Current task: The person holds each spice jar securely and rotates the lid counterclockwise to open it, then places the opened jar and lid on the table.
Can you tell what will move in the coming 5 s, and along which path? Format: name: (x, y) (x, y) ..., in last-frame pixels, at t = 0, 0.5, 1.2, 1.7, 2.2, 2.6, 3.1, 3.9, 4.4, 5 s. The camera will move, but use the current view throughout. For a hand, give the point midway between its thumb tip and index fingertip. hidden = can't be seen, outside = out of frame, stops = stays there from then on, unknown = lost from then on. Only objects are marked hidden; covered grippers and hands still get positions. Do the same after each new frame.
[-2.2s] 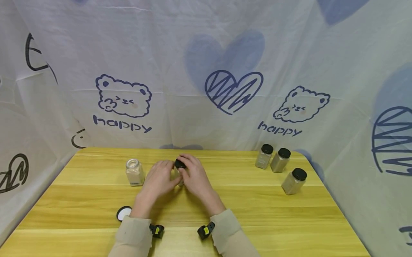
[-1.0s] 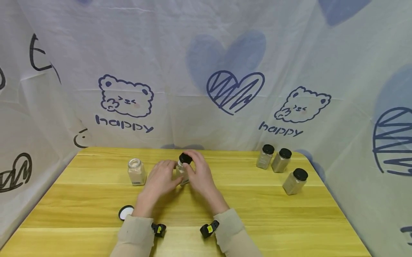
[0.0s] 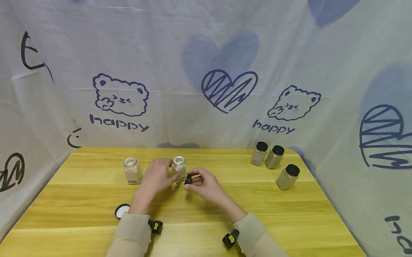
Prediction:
glass jar of white powder: (180, 170) (179, 170) (174, 170) (168, 168) stops
black lid with white liner: (188, 181) (181, 197) (172, 199) (166, 200) stops
glass jar of brown spice: (286, 179) (286, 179) (286, 179) (286, 179) (286, 179) (286, 179) (286, 179) (286, 179) (285, 180) (272, 179)
black lid with white liner: (293, 170) (293, 170) (293, 170) (293, 170) (293, 170) (293, 170) (293, 170) (293, 170) (292, 170) (276, 168)
left hand: (176, 167) (176, 167) (170, 166) (165, 165) (165, 163) (169, 156) (192, 156) (242, 164) (263, 169) (268, 170)
right hand: (186, 177) (180, 192) (172, 196) (167, 197) (170, 196) (182, 186) (218, 178) (280, 168) (284, 166) (270, 166)

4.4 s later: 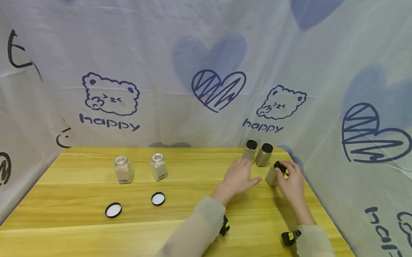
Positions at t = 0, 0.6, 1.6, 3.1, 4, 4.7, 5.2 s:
glass jar of brown spice: (274, 176) (261, 175) (212, 171) (195, 170) stops
black lid with white liner: (280, 166) (265, 166) (216, 161) (196, 159) stops
left hand: (253, 166) (257, 168) (211, 168) (191, 166) stops
right hand: (273, 163) (260, 164) (212, 160) (192, 156) (192, 155) stops

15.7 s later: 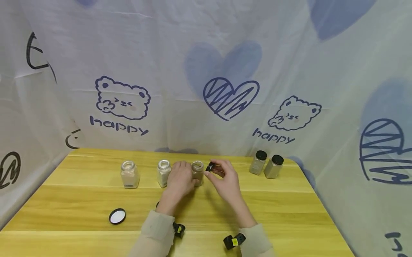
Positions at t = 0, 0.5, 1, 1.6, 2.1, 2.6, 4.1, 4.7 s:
black lid with white liner: (210, 167) (205, 189) (195, 206) (192, 207) stops
glass jar of grayish spice: (257, 165) (257, 165) (257, 165) (257, 165) (257, 165) (257, 165) (248, 171) (241, 178)
black screw lid: (261, 155) (261, 155) (261, 155) (261, 155) (261, 155) (261, 155) (251, 160) (242, 168)
left hand: (193, 173) (193, 171) (193, 170) (193, 170) (202, 160) (229, 156) (245, 163) (237, 170)
right hand: (205, 165) (204, 185) (194, 200) (195, 202) (217, 186) (256, 163) (247, 158) (239, 165)

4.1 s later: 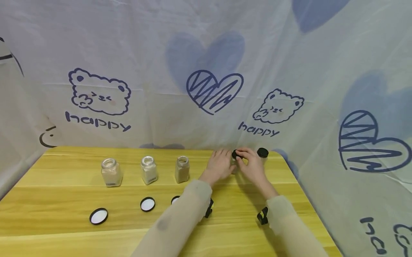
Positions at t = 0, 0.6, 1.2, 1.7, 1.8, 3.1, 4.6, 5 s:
glass jar of grayish spice: (234, 165) (227, 173) (221, 179) stops
black screw lid: (237, 154) (228, 163) (223, 169) stops
left hand: (231, 157) (224, 165) (217, 172) stops
right hand: (233, 153) (225, 159) (218, 165) stops

